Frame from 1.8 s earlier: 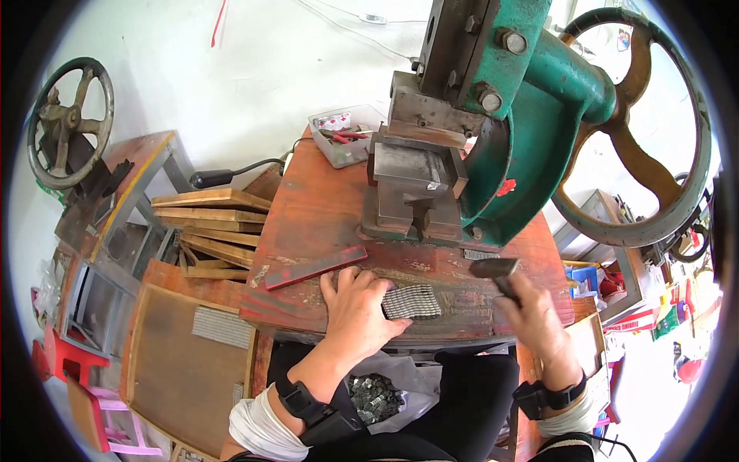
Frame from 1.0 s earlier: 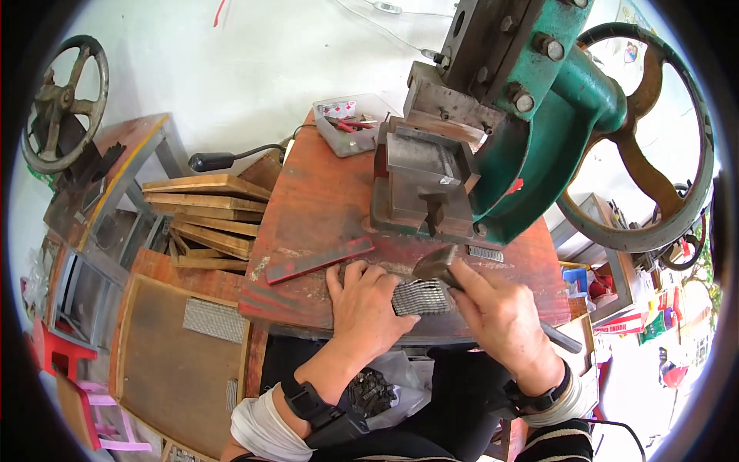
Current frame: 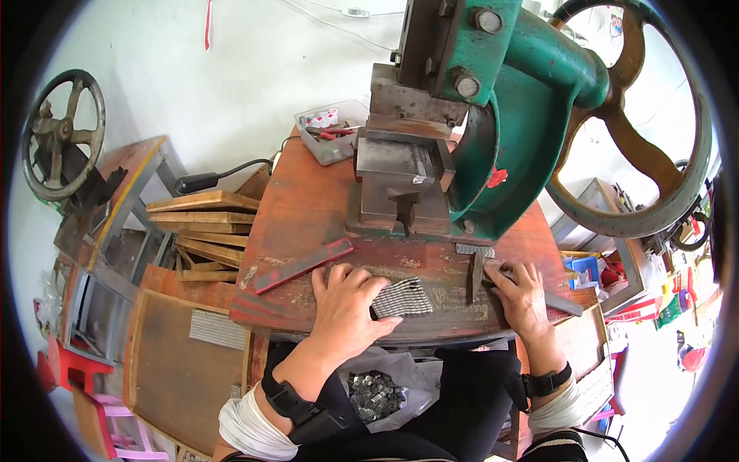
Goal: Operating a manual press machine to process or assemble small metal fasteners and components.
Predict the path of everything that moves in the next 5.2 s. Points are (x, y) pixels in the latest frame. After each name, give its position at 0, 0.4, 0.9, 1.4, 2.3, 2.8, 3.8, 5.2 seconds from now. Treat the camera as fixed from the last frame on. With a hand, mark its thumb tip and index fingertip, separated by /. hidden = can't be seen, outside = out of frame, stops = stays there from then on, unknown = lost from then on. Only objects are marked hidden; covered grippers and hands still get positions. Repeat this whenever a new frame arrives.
stack of small ribbed metal pieces: (401, 299) (398, 297) (413, 297) (407, 296) (397, 300) (399, 301) (392, 299) (382, 371)
left hand: (393, 322)/(383, 286) (386, 316)/(383, 282) (406, 318)/(393, 265) (398, 316)/(384, 268) (383, 328)/(371, 285) (391, 322)/(381, 281) (390, 321)/(383, 274) (381, 373)/(385, 368)
right hand: (495, 293)/(490, 267) (412, 314)/(398, 266) (421, 318)/(434, 246) (417, 318)/(424, 251) (413, 320)/(405, 273) (411, 323)/(403, 276) (406, 323)/(378, 299) (472, 338)/(469, 325)

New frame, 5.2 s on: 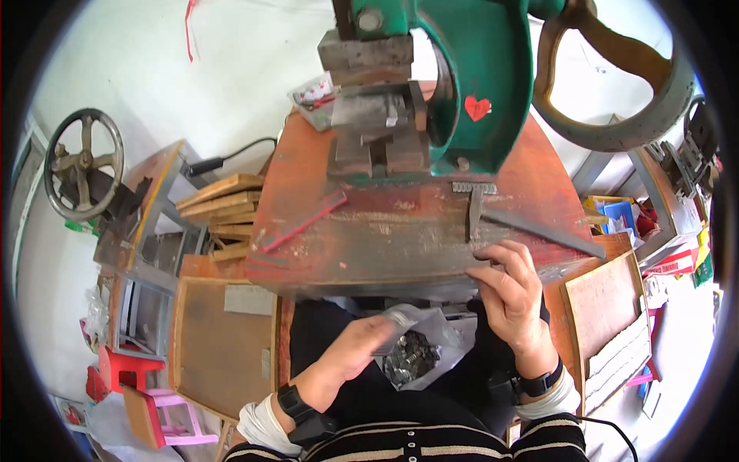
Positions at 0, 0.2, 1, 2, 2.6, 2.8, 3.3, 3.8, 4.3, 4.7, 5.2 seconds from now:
stack of small ribbed metal pieces: (396, 322) (364, 331) (244, 295) hidden hidden hidden hidden hidden hidden hidden hidden
stack of small ribbed metal pieces: hidden hidden hidden (304, 249) (377, 236) (384, 144) (392, 98) (395, 98) (390, 93) stops
flat red-edged metal bar: (304, 221) (304, 221) (304, 221) (304, 221) (304, 221) (304, 221) (304, 221) (341, 138) (379, 116) stops
left hand: (392, 323)/(402, 320) (364, 331)/(356, 319) (247, 305)/(239, 298) (302, 275)/(296, 244) (376, 260)/(362, 221) (374, 173)/(360, 134) (357, 156)/(342, 131) (333, 157)/(311, 147) (379, 115)/(353, 99) (381, 119)/(358, 104) (391, 120)/(329, 102)
right hand: (482, 284)/(472, 267) (503, 288)/(496, 275) (487, 278)/(477, 269) (437, 282)/(428, 253) (407, 255)/(390, 213) (411, 176)/(416, 130) (421, 113)/(430, 101) (436, 119)/(432, 106) (460, 134)/(455, 119) (469, 158)/(464, 135) unknown

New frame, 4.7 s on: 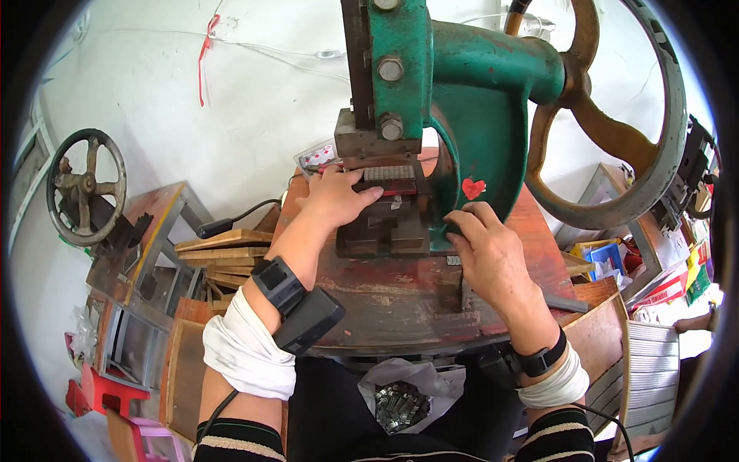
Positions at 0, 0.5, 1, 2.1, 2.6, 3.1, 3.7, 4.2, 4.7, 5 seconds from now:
stack of small ribbed metal pieces: (388, 173) (388, 173) (388, 173) (388, 173) (388, 173) (388, 173) (388, 173) (388, 173) (385, 179) (360, 223)
flat red-edged metal bar: (375, 188) (375, 189) (397, 180) (379, 186) (380, 173) (379, 182) (318, 305) (326, 304) stops
large spoked press handwheel: (595, 95) (595, 95) (608, 94) (566, 134) (573, 133) (582, 133) (588, 105) stops
left hand: (375, 192)/(354, 175) (385, 195)/(327, 174) (395, 177)/(335, 161) (374, 185)/(315, 174) (381, 179)/(327, 166) (383, 188)/(343, 174) (317, 310)/(286, 301) (374, 189)/(354, 161) (385, 194)/(370, 169) (358, 239)/(346, 222)

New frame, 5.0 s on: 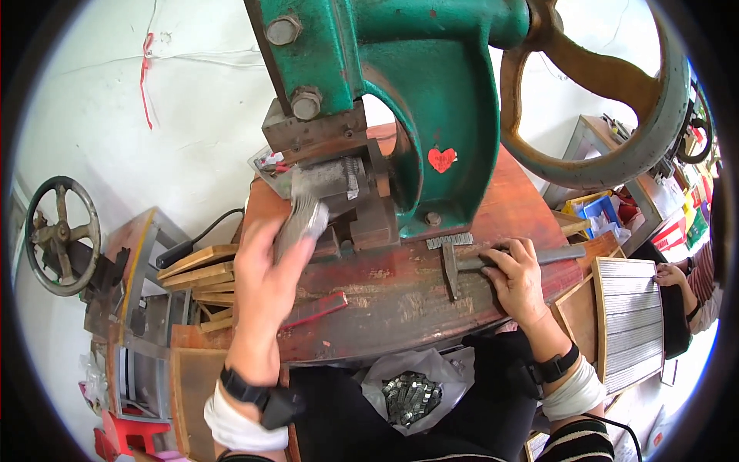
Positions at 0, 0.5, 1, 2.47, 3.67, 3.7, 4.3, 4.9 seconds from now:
hammer with dark metal handle: (494, 261) (494, 261) (494, 261) (494, 261) (424, 325) (425, 325) (422, 334) (430, 328)
stack of small ribbed metal pieces: (301, 226) (373, 326) (374, 315) stops
left hand: (311, 243)/(297, 224) (380, 351)/(356, 309) (378, 341)/(362, 299) (387, 338)/(369, 306) stops
right hand: (487, 270)/(485, 252) (395, 342)/(370, 302) (395, 335)/(378, 286) (408, 331)/(387, 309) (416, 333)/(404, 301) (416, 334)/(406, 302) (413, 335)/(407, 308) (418, 332)/(416, 305)

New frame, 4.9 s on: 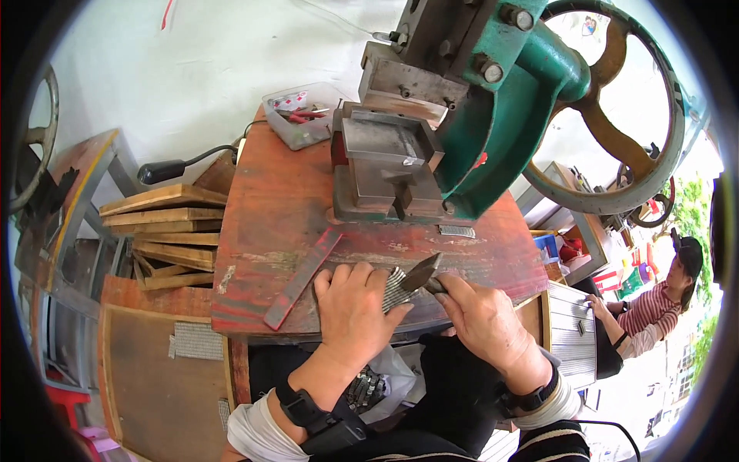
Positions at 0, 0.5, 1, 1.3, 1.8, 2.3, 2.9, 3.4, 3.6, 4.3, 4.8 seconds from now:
hammer with dark metal handle: (457, 300) (470, 296) (467, 297) (472, 282) (471, 292) (479, 265) (479, 265) (479, 265) (474, 265) (466, 299) (466, 299)
right hand: (440, 305)/(441, 280) (446, 305)/(441, 268) (444, 303)/(439, 266) (449, 293)/(450, 253) (451, 300)/(445, 265) (423, 301)/(399, 275) (427, 311)/(409, 286) (454, 293)/(435, 271) (464, 282)/(461, 254) (451, 306)/(438, 276) (451, 305)/(442, 275)

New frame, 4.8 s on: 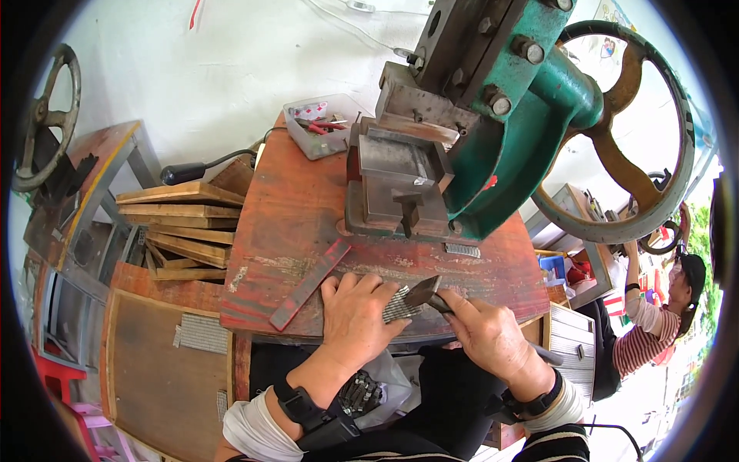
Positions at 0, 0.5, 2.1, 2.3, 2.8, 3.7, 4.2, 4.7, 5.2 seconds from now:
hammer with dark metal handle: (464, 316) (500, 306) (492, 285) (492, 285) (492, 285) (492, 285) (492, 285) (492, 285) (485, 285)
right hand: (450, 321)/(443, 292) (471, 317)/(479, 280) (429, 314)/(411, 293) (430, 316)/(411, 296) (425, 308)/(405, 284) (430, 307)/(410, 283) (423, 314)/(401, 289) (435, 330)/(414, 305) (467, 300)/(464, 276)

